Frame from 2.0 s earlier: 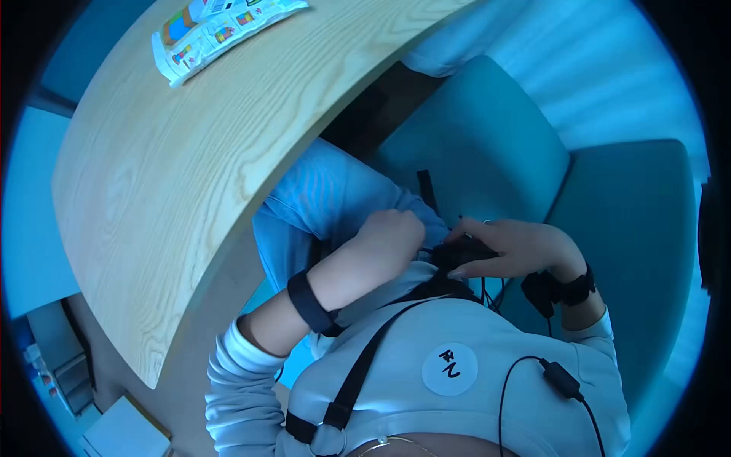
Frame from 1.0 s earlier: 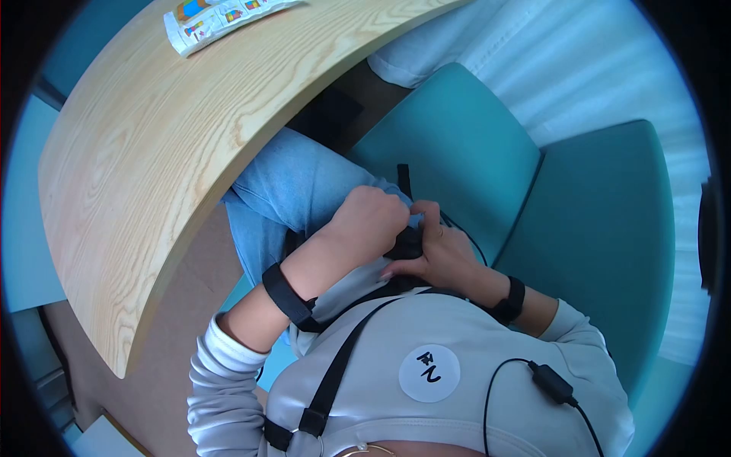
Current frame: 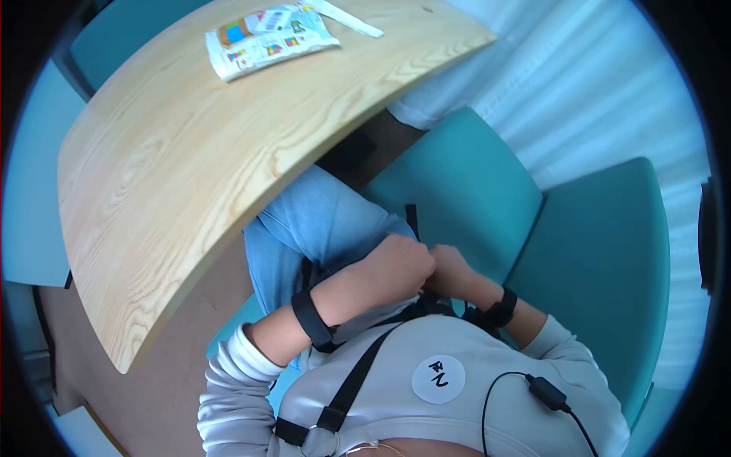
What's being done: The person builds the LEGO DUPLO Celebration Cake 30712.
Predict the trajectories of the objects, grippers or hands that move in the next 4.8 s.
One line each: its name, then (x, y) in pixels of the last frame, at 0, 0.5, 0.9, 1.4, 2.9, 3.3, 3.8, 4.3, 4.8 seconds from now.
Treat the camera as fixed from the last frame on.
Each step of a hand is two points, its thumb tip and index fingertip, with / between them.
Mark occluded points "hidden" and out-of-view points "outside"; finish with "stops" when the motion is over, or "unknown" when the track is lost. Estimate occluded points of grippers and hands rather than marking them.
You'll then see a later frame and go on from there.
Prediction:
left hand: (417, 278)/(410, 271) (354, 217)/(336, 212) (116, 51)/(107, 67) (122, 73)/(114, 79) (112, 70)/(104, 78) (112, 72)/(105, 78) stops
right hand: (409, 277)/(410, 255) (366, 260)/(371, 229) (136, 37)/(155, 28) (140, 61)/(143, 58) (142, 57)/(147, 49) stops

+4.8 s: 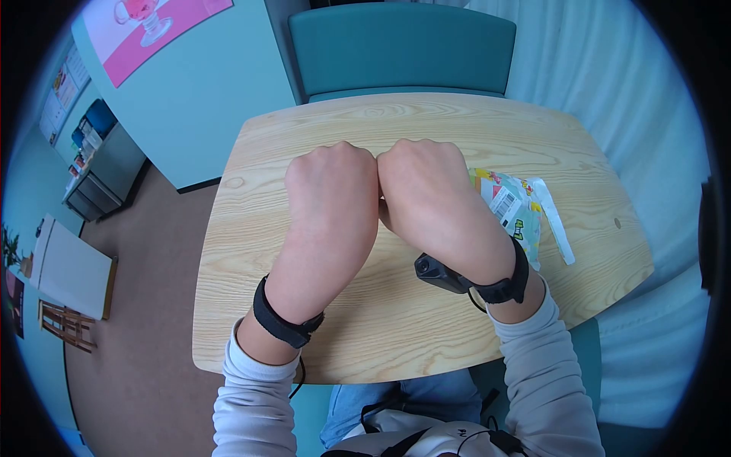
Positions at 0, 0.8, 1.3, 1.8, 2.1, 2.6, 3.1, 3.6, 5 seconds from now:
printed plastic DUPLO bag: (511, 208) (511, 208) (492, 215) (427, 197) (446, 190) (363, 153) (327, 213) stops
torn white wrapper strip: (554, 221) (554, 221) (554, 221) (554, 221) (554, 221) (468, 164) (445, 187) stops
paper instruction sheet: hidden hidden hidden hidden (475, 224) (475, 228) (488, 198) (517, 145) (484, 199)
left hand: (353, 187)/(345, 192) (361, 179)/(356, 171) (460, 205)/(421, 214) (387, 141)/(375, 145) (402, 126)/(387, 131) (276, 102)/(272, 105) (283, 122)/(274, 137) (442, 121)/(446, 146) (368, 77)/(375, 105)
right hand: (387, 193)/(399, 190) (389, 192)/(397, 184) (541, 211)/(561, 223) (474, 214)/(479, 229) (487, 210)/(487, 222) (487, 213)/(497, 230) (505, 196)/(502, 209) (573, 100)/(559, 110) (571, 59)/(463, 64)

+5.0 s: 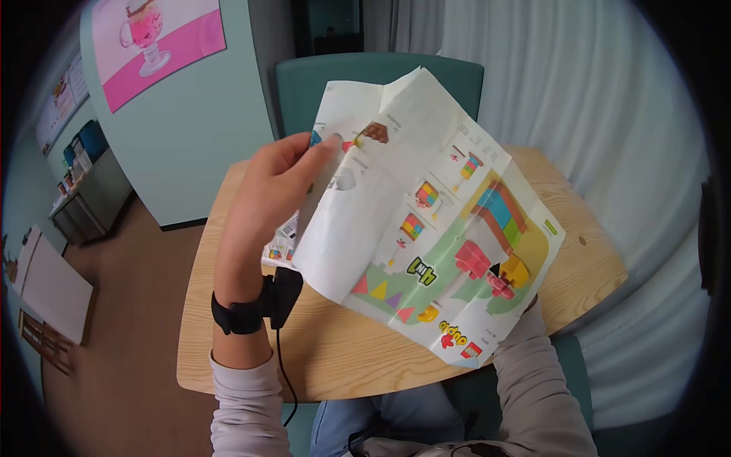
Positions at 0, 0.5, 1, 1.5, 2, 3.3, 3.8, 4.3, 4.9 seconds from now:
paper instruction sheet: (423, 217) (404, 206) (400, 280) (468, 201) (513, 196) (451, 204) (412, 229) (471, 149) (470, 149)
left hand: (333, 130)/(340, 151) (272, 123)/(275, 140) (373, 199)/(373, 179) (387, 261)/(385, 136) (497, 262)/(473, 213) (408, 231)/(411, 220) (402, 182)/(391, 163) (344, 206)/(342, 189) (405, 135)/(428, 145)
right hand: (485, 97)/(402, 116) (492, 99)/(430, 125) (449, 202)/(437, 131) (559, 101)/(548, 110) (587, 137)/(579, 142) (534, 138)/(537, 136) (474, 234)/(479, 219) (584, 113)/(571, 106) (560, 108)/(537, 101)

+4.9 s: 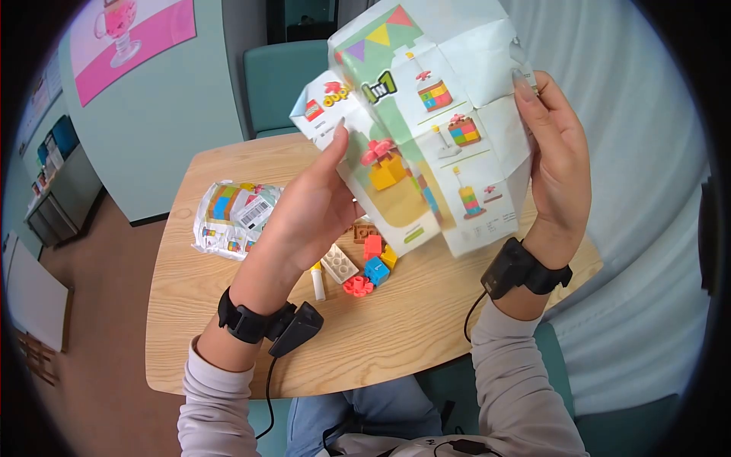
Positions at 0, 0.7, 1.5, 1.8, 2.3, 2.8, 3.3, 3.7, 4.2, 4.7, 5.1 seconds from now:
paper instruction sheet: (423, 126) (380, 142) (378, 159) (437, 201) (465, 264) (465, 264) (474, 256) (465, 259) (462, 259) (457, 259) (453, 260)
left hand: (349, 113)/(380, 125) (331, 110)/(354, 121) (341, 136)/(342, 116) (382, 172)/(377, 143) (429, 262)/(403, 212) (444, 281)/(447, 258) (446, 339)/(458, 308) unknown
right hand: (526, 80)/(501, 74) (407, 125)/(405, 113) (424, 87)/(369, 98) (504, 150)/(476, 151) (502, 230)/(491, 230) (502, 242)/(506, 238) (509, 232)/(521, 231) (498, 235)/(507, 237) (486, 256)/(498, 239) (494, 269)/(496, 246) (500, 264)/(501, 251)

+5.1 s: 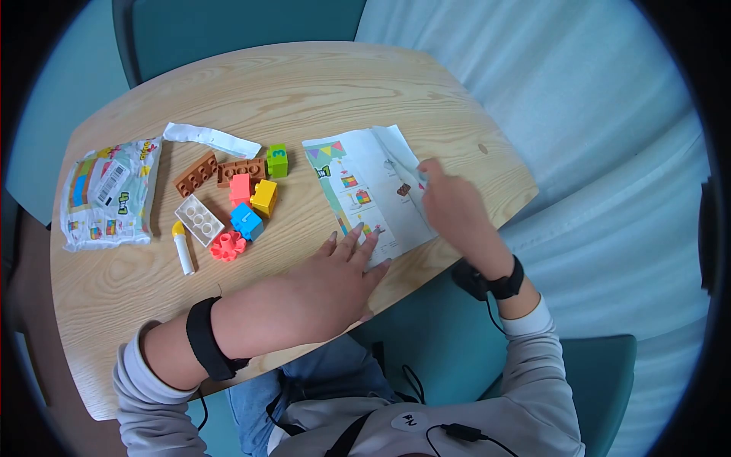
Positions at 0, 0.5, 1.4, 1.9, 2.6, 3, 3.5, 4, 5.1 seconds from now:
paper instruction sheet: (368, 192) (385, 189) (369, 186) (356, 188) (365, 192) (369, 194) (376, 199) (374, 203) (327, 225)
right hand: (431, 193)/(432, 177) (454, 168)/(444, 165) (413, 151)/(393, 138) (376, 159)/(360, 171) (443, 181)/(453, 153) (391, 208)/(393, 168) (360, 152)/(368, 124) (374, 153)/(375, 121) unknown

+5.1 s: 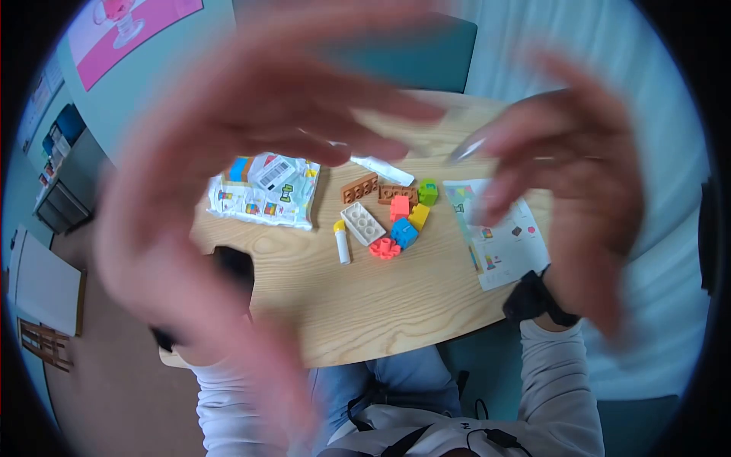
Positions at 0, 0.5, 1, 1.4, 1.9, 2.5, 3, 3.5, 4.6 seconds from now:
brown 2x4 plate: (360, 187) (360, 187) (360, 187) (352, 192) (364, 295) (372, 290) stops
left hand: (270, 452)/(411, 75) (129, 404)/(71, 62) unknown

